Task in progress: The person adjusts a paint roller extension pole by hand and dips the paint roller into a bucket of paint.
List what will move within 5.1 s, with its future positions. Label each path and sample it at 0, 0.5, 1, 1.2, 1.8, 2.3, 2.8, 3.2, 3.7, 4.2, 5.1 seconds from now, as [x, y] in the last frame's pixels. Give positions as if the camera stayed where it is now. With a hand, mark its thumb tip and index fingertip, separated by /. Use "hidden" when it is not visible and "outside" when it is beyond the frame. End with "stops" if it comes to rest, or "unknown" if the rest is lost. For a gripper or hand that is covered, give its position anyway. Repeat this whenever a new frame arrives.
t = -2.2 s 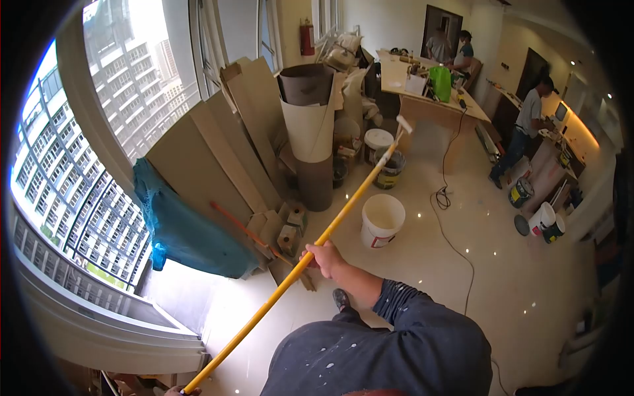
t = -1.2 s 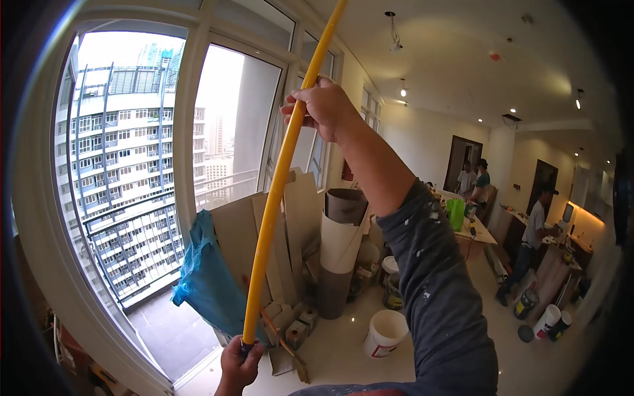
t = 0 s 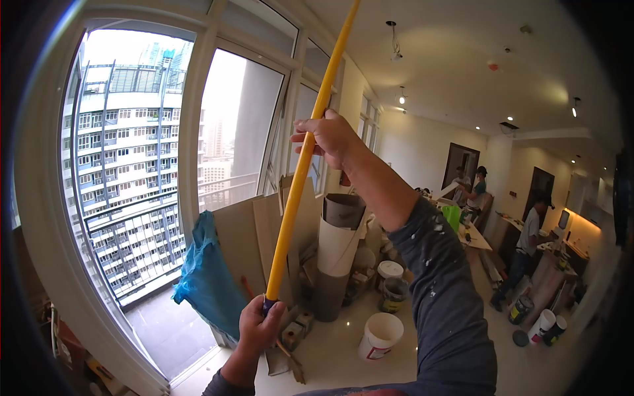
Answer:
paint roller on yellow extension pole: [308, 147] [233, 179] [170, 171] [172, 171] [233, 151] [233, 146] [152, 176] [106, 213] [114, 206] [169, 159] [281, 126]
left hand: [282, 305]/[276, 311] [225, 363]/[225, 366] outside/[199, 394] outside/[198, 393] [216, 356]/[216, 361] [215, 346]/[214, 350] [190, 395]/outside outside [160, 395]/[167, 394] [167, 348]/[172, 350] [249, 260]/[241, 265]
right hand: [297, 122]/[305, 120] [199, 153]/[234, 134] [105, 199]/[165, 149] [112, 206]/[174, 145] [210, 120]/[239, 117] [214, 113]/[240, 115] [83, 226]/[153, 162] [46, 271]/[100, 188] [71, 190]/[128, 143] [155, 102]/[187, 108] [280, 77]/[287, 87]

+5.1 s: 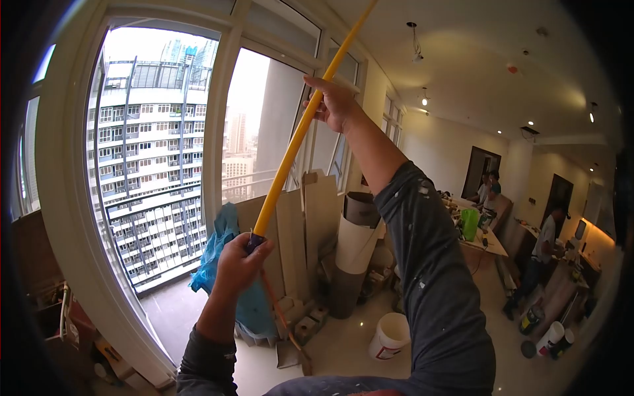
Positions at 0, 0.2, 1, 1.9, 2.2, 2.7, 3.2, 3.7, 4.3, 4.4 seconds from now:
paint roller on yellow extension pole: [305, 121] [299, 126] [160, 153] [113, 192] [172, 141] [289, 111] [324, 127] [263, 143] [106, 176] [80, 199]
left hand: [270, 243]/[262, 249] [265, 259]/[259, 261] [177, 356]/[174, 348] [143, 371]/[146, 364] [154, 336]/[158, 329] [236, 250]/[234, 255] [284, 246]/[280, 254] [225, 312]/[228, 309] [150, 384]/[154, 376] [141, 394]/[144, 387]
right hand: [304, 76]/[311, 86] [293, 84]/[302, 93] [96, 184]/[179, 120] [65, 185]/[143, 113] [153, 98]/[215, 79] [287, 65]/[298, 75] [321, 88]/[326, 96] [235, 111]/[270, 109] [30, 227]/[128, 129] unknown

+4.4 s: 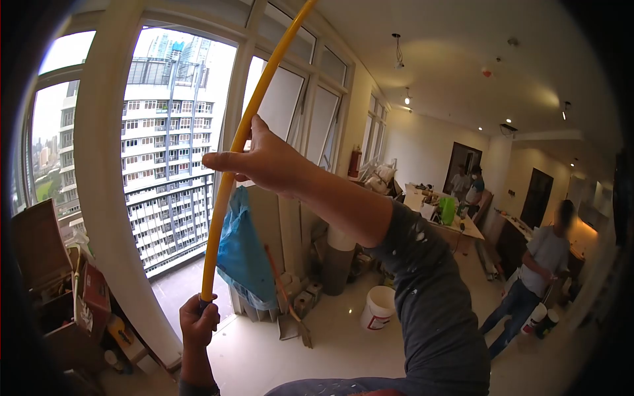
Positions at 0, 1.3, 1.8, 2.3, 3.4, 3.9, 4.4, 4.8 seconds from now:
paint roller on yellow extension pole: [238, 147] [339, 190] [354, 284] [366, 300] [348, 294] [335, 223] [374, 209] [382, 211]
left hand: [213, 304]/[215, 299] [278, 362]/[271, 363] [307, 361]/[301, 351] [325, 357]/[320, 351] [330, 304]/[329, 297] [354, 241]/[354, 241] [388, 230]/[385, 229] [396, 231]/[393, 230]
right hand: [207, 161]/[246, 123] [340, 205]/[344, 198] [324, 306]/[326, 308] [353, 343]/[351, 349] [403, 351]/[405, 357] [406, 325]/[407, 329] [424, 291]/[425, 293] [430, 309]/[431, 310]

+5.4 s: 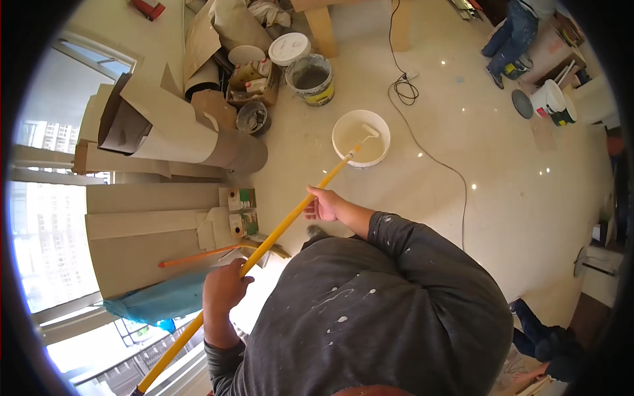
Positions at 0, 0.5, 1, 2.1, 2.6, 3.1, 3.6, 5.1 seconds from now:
paint roller on yellow extension pole: [275, 235] [258, 238] [239, 222] [250, 226] [262, 242] [259, 284] [258, 312] hidden
left hand: [252, 280]/[242, 264] [164, 344]/[148, 336] [128, 318]/[115, 300] [150, 322]/[137, 312] [167, 358]/[154, 353] [201, 381]/[190, 379] [218, 381]/[211, 383] unknown
right hand: [309, 188]/[306, 201] [316, 176]/[315, 179] [304, 169]/[303, 172] [308, 173]/[305, 175] [305, 190]/[303, 195] [295, 222]/[294, 224] [291, 249]/[292, 247] unknown

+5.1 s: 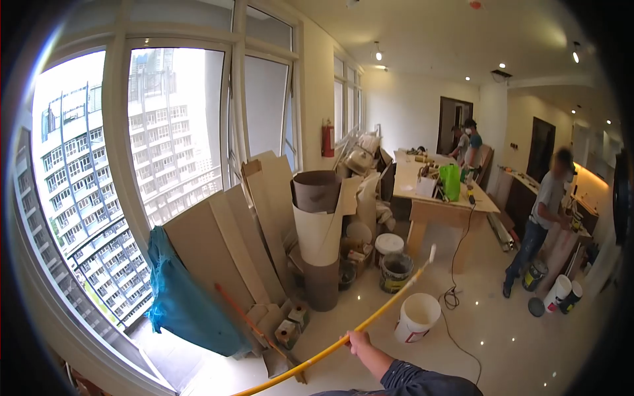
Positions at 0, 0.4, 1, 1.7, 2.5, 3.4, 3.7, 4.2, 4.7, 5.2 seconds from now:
paint roller on yellow extension pole: hidden [344, 262] [247, 166] [300, 119] [348, 98] [329, 125] [305, 143] [255, 180] [287, 126] [302, 114]

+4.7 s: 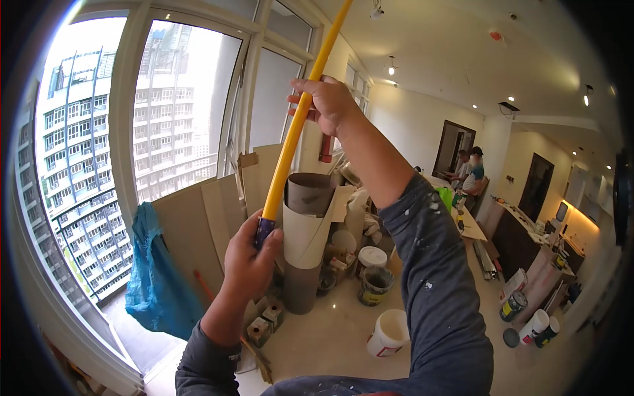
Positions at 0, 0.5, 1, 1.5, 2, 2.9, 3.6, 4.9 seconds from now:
paint roller on yellow extension pole: [298, 120] [313, 112] [277, 140] [212, 174] [247, 164] [246, 169] [189, 184] [332, 97]
left hand: [279, 233]/[268, 212] [295, 199]/[285, 186] [255, 271]/[244, 249] [211, 351]/[200, 325] [233, 330]/[223, 300] [238, 359]/[227, 335] [209, 394]/[197, 365] [310, 197]/[299, 186]
right hand: [293, 80]/[299, 83] [308, 80]/[313, 81] [266, 117]/[281, 108] [181, 194]/[225, 133] [230, 140]/[256, 113] [205, 194]/[248, 148] [139, 217]/[205, 150] [323, 69]/[327, 77]

